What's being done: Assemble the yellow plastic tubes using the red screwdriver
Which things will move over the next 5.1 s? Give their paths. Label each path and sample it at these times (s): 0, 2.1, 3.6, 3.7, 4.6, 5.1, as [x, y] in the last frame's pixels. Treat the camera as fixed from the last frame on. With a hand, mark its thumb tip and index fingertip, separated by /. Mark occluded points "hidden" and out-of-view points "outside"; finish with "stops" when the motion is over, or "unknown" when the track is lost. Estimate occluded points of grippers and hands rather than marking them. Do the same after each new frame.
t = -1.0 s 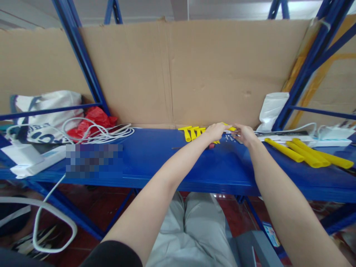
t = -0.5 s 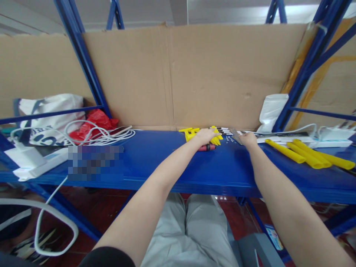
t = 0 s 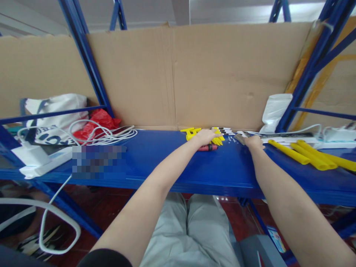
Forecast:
yellow T-shaped plastic tube handle: [288, 152] [288, 152] [288, 152] [283, 150] [238, 139] [203, 131]
right hand: [243, 137]/[249, 139] [220, 135]/[218, 137] [262, 132]/[262, 135] [276, 144]/[275, 143] unknown

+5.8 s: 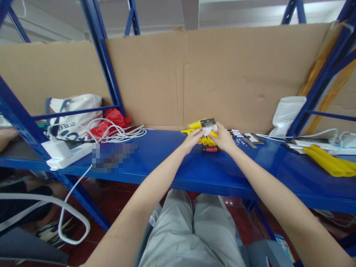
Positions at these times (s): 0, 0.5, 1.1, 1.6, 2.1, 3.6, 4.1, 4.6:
yellow T-shaped plastic tube handle: [212, 133] [210, 136] [203, 136] [204, 136] hidden [191, 136] stops
black and white packaging card: [209, 125] [204, 125] [201, 128] [202, 129] [202, 133] hidden hidden [253, 137]
left hand: [207, 130]/[208, 129] [198, 124]/[200, 126] [187, 122]/[189, 121] [190, 124]/[193, 122] unknown
right hand: [209, 136]/[211, 123] [210, 128]/[210, 129] [209, 128]/[215, 135] [212, 130]/[215, 135] [208, 127]/[215, 136] unknown

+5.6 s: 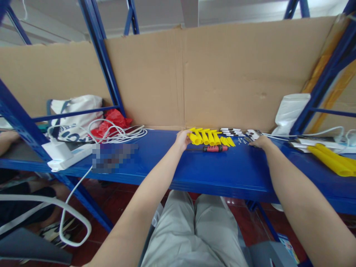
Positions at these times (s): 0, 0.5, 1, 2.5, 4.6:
red and black screwdriver: [213, 149] [213, 149] [213, 149] [223, 129] hidden
yellow T-shaped plastic tube handle: [192, 137] [193, 137] [192, 139] [190, 146] [191, 147]
black and white packaging card: [253, 135] [253, 135] [250, 133] hidden [260, 136]
left hand: [192, 133]/[190, 129] [192, 133]/[191, 129] [192, 133]/[191, 129] [196, 140]/[198, 135] [197, 140]/[196, 135]
right hand: [248, 144]/[255, 141] [247, 144]/[251, 144] [246, 138]/[248, 139] [232, 114]/[234, 123] unknown

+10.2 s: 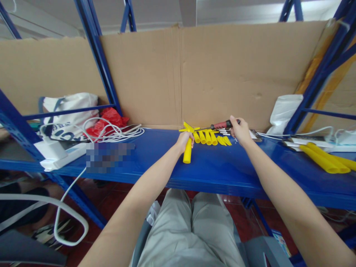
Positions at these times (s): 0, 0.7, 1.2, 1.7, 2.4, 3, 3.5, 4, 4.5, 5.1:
red and black screwdriver: [220, 125] [220, 124] [218, 127] [220, 124] [213, 136] [204, 146] stops
yellow T-shaped plastic tube handle: [188, 145] [188, 146] [187, 145] [187, 145] [189, 145] [194, 149] [193, 150] [191, 148] [192, 148] [194, 149]
left hand: [194, 138]/[192, 135] [194, 138]/[191, 135] [192, 138]/[190, 135] [193, 138]/[191, 135] [194, 138]/[193, 135] [201, 141]/[203, 137] [202, 143]/[204, 141] [198, 140]/[198, 136] [200, 140]/[201, 136] [203, 142]/[208, 138]
right hand: [227, 115]/[232, 121] [228, 114]/[231, 120] [226, 116]/[229, 123] [227, 116]/[231, 119] [220, 130]/[221, 132] [206, 137]/[206, 136] [209, 136]/[208, 137] [226, 127]/[223, 128] [240, 142]/[239, 143] [216, 125]/[211, 134]

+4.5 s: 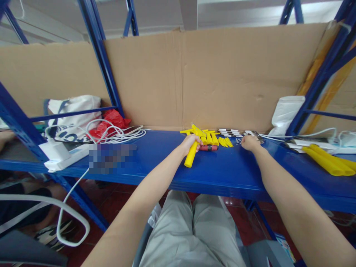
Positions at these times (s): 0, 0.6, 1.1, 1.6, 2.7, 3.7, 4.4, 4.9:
left hand: [202, 142]/[203, 137] [204, 143]/[209, 140] [205, 142]/[210, 138] [202, 138]/[205, 134] [199, 140]/[201, 134] [199, 141]/[200, 134] [197, 140]/[192, 131] [196, 140]/[190, 131]
right hand: [242, 143]/[240, 144] [217, 127]/[213, 136] [214, 133]/[210, 134] [221, 130]/[218, 132] unknown

